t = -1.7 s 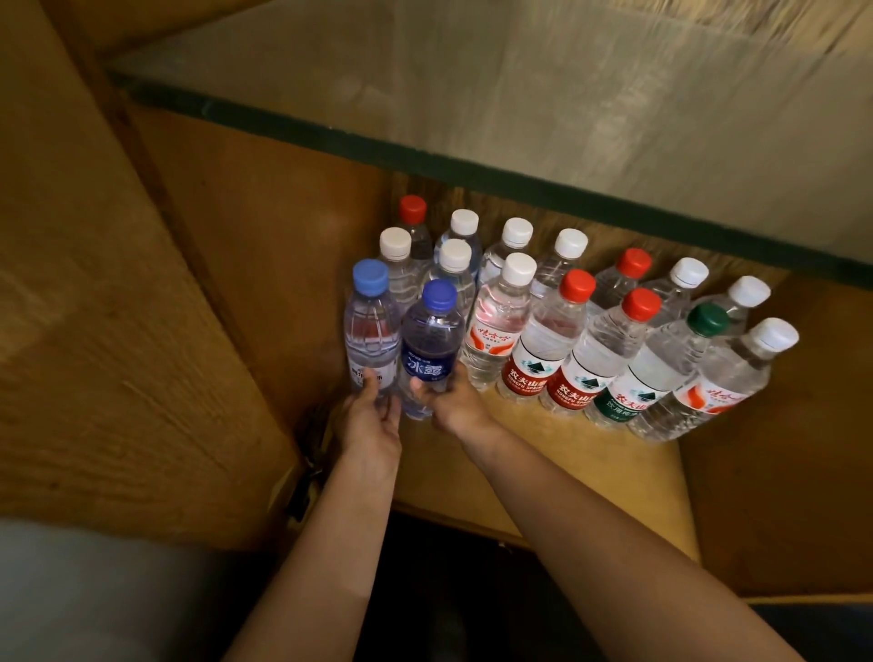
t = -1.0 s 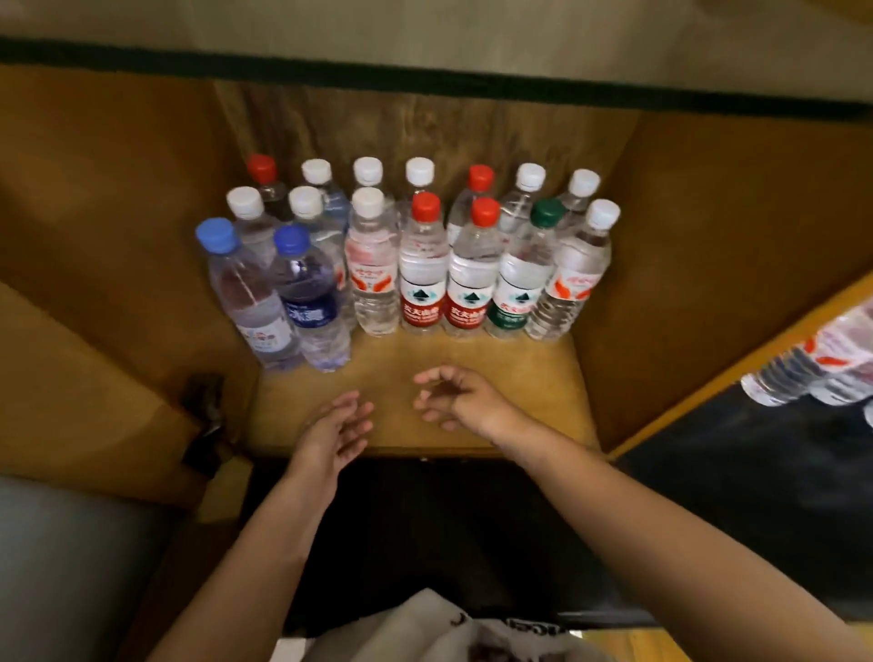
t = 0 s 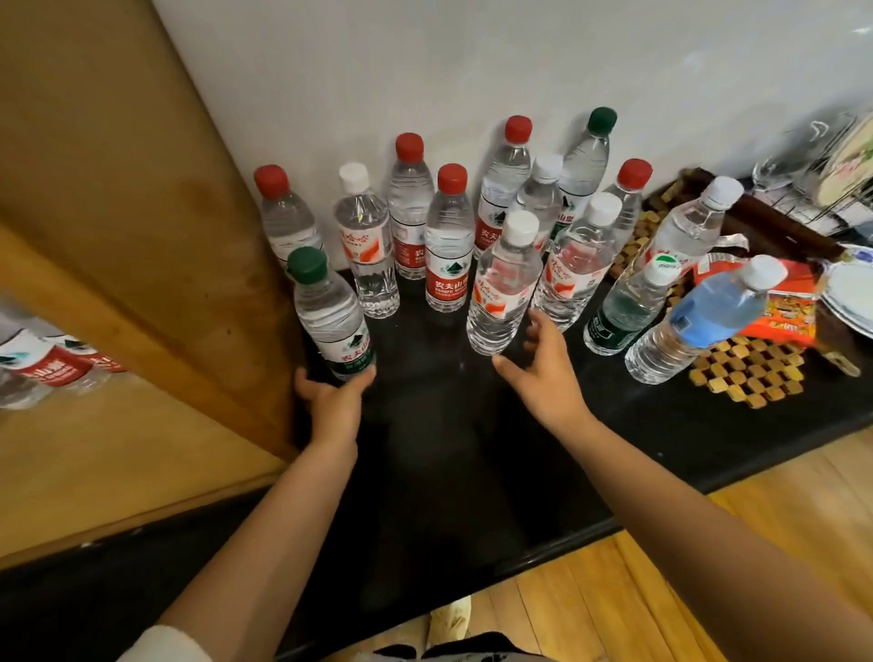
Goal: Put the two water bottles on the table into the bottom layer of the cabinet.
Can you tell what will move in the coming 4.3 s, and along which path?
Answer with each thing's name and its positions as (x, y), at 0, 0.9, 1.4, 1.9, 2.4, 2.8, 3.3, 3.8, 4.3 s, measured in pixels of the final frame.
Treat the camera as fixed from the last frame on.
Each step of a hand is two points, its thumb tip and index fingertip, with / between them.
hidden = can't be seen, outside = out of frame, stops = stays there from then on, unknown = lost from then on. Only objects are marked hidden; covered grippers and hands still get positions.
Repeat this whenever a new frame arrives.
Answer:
water bottle with green cap: (333, 317) (352, 351) (332, 483) (24, 560) outside outside outside outside outside
white-capped water bottle with red and white label: (503, 284) (498, 332) (422, 452) (132, 559) outside (13, 440) (15, 434) outside outside
left hand: (377, 367)/(302, 367) (382, 336)/(333, 310) (376, 502)/(336, 433) (35, 550)/(42, 498) outside outside outside outside outside
right hand: (490, 359)/(521, 309) (478, 353)/(505, 286) (398, 497)/(417, 400) (69, 629)/(88, 502) outside outside/(25, 402) outside/(47, 418) outside/(3, 387) outside/(35, 362)

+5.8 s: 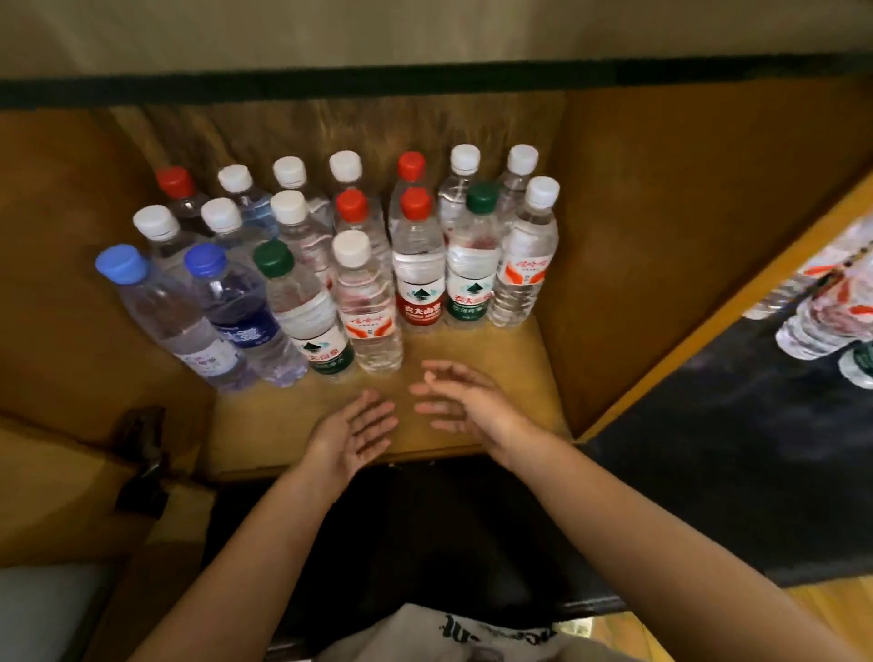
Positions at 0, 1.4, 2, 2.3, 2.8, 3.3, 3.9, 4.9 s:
red-capped water bottle: hidden (674, 222) (676, 241) (751, 295) outside (852, 522) (501, 438) (451, 387)
red-capped water bottle: hidden (745, 250) (749, 260) (764, 301) (797, 401) (754, 467) (536, 401) (515, 372)
left hand: (369, 392)/(387, 393) (640, 166)/(590, 149) (632, 198)/(599, 196) (686, 256)/(656, 250) (842, 393)/(781, 367) (758, 464)/(709, 425) (509, 378)/(498, 358) (435, 433)/(452, 435)
right hand: (419, 378)/(416, 366) (751, 224)/(773, 200) (745, 234)/(752, 223) (756, 278)/(757, 261) (788, 397)/(771, 351) (732, 460)/(709, 407) (510, 378)/(536, 351) (536, 407)/(519, 405)

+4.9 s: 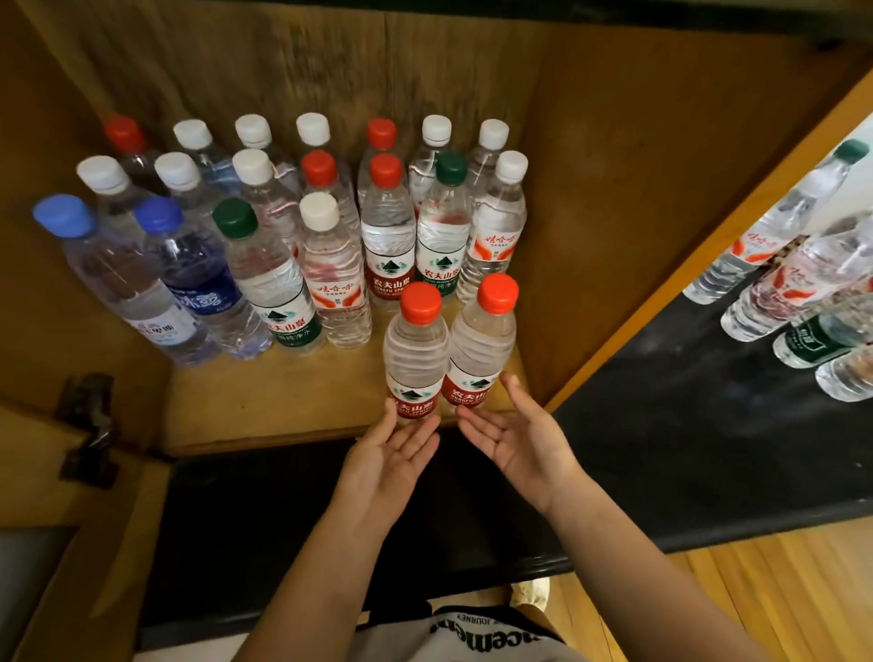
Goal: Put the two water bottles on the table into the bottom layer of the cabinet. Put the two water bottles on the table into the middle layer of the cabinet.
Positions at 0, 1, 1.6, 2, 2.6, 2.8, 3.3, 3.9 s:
red-capped water bottle: (416, 354) (399, 277) stops
red-capped water bottle: (480, 343) (457, 273) (450, 263) stops
slim white-capped water bottle with red and white label: (622, 225) (622, 225) (622, 225) (622, 225) (622, 225) (622, 225) (629, 221) (687, 301)
red-capped water bottle: (655, 201) (655, 201) (655, 201) (655, 201) (655, 201) (655, 201) (655, 199) (710, 294)
left hand: (400, 401)/(417, 404) (399, 316)/(408, 319) (393, 307)/(401, 310) (466, 407)/(480, 400) (669, 355)/(660, 343) (648, 284)/(603, 267) (657, 210)/(609, 180) (713, 308)/(684, 256)
right hand: (499, 376)/(483, 376) (460, 302)/(456, 301) (446, 302)/(455, 295) (532, 419)/(521, 399) (730, 359)/(715, 348) (712, 281)/(702, 271) (640, 208)/(651, 185) (697, 311)/(694, 273)

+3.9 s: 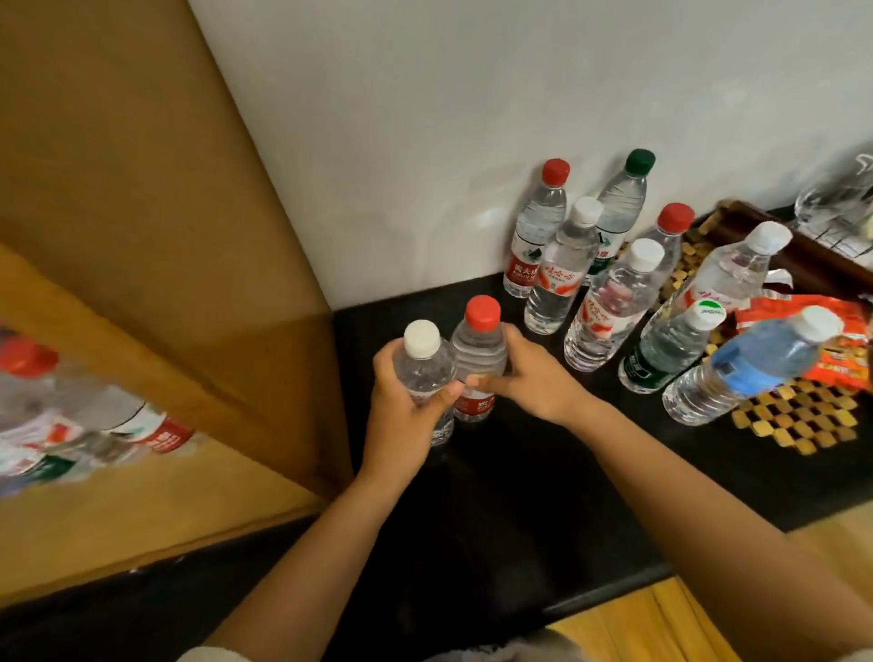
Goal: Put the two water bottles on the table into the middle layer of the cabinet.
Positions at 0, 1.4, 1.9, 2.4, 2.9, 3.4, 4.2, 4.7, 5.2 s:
slim white-capped water bottle with red and white label: (428, 382) outside hidden hidden hidden hidden outside outside outside
red-capped water bottle: (479, 359) (191, 481) (242, 385) (158, 400) (162, 376) stops
left hand: (463, 383)/(413, 334) outside unknown
right hand: (462, 382)/(475, 331) (163, 487)/(226, 421) (221, 396)/(278, 347) (118, 417)/(203, 312) unknown

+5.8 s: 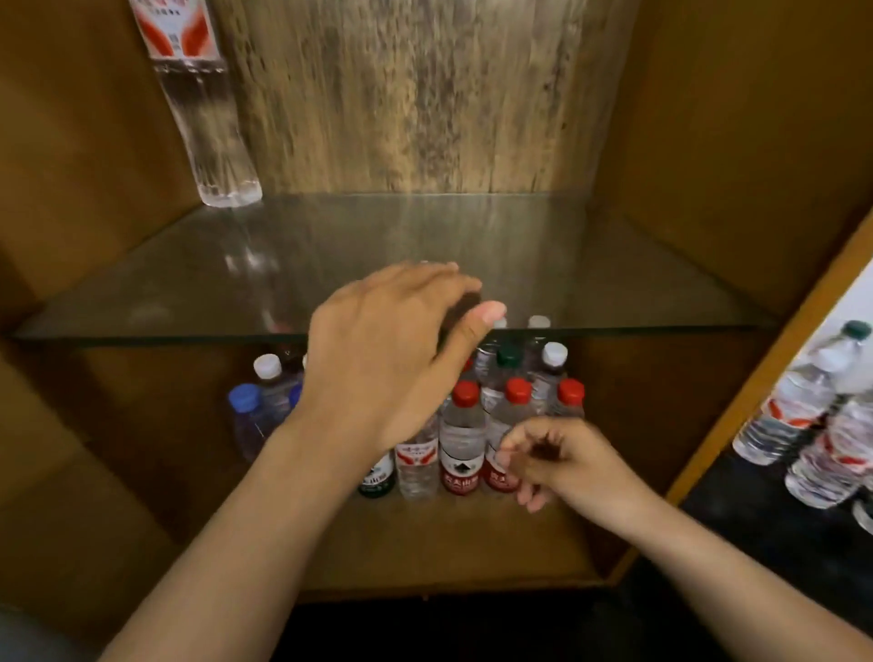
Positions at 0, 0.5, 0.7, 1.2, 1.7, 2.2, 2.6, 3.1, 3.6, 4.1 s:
red-capped water bottle: (563, 414) (561, 435) (558, 431) (557, 436) (565, 419) stops
white-capped water bottle with red and white label: (835, 450) (835, 450) (835, 450) (835, 450) (835, 450) (835, 450) (837, 446) (844, 473) (756, 577) (505, 619)
white-capped water bottle with light blue label: hidden hidden hidden hidden outside outside outside outside (872, 607) (582, 635)
left hand: (499, 290)/(478, 276) (518, 322)/(480, 281) (516, 319)/(482, 276) (545, 342)/(527, 256) (765, 572)/(792, 564) outside/(863, 480) outside/(868, 400) outside (826, 563)/(798, 517) (540, 606)/(515, 569)
right hand: (494, 466)/(497, 469) (539, 438)/(574, 425) (538, 434)/(571, 422) (550, 485)/(570, 465) (673, 595)/(667, 583) outside outside outside (816, 639)/(844, 590) outside/(560, 620)

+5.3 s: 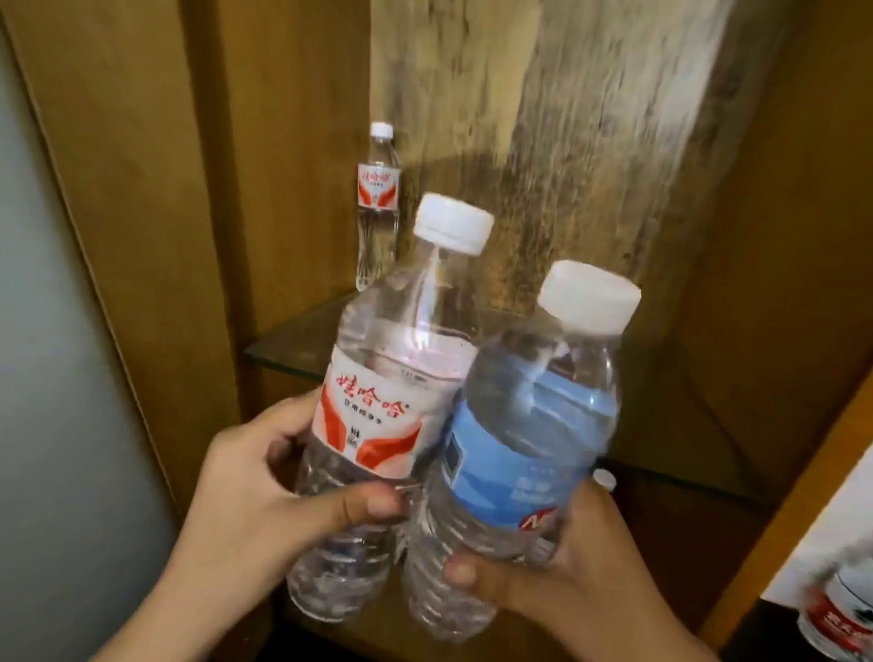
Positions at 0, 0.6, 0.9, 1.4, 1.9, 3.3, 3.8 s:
white-capped water bottle with red and white label: (385, 416) (429, 225) (442, 245) (441, 246) (423, 229) (414, 212) (406, 207)
white-capped water bottle with light blue label: (516, 457) (509, 252) (511, 263) (512, 260) (477, 242) (457, 222) (447, 213)
left hand: (400, 531)/(393, 415) (465, 252)/(437, 230) (476, 271)/(448, 248) (476, 336)/(435, 245) (444, 295)/(409, 227) (426, 263)/(388, 215) (460, 307)/(465, 291)
right hand: (435, 621)/(443, 445) (452, 294)/(492, 257) (455, 299)/(505, 275) (478, 347)/(507, 276) (450, 301)/(481, 254) (430, 270)/(482, 218) (449, 316)/(456, 306)

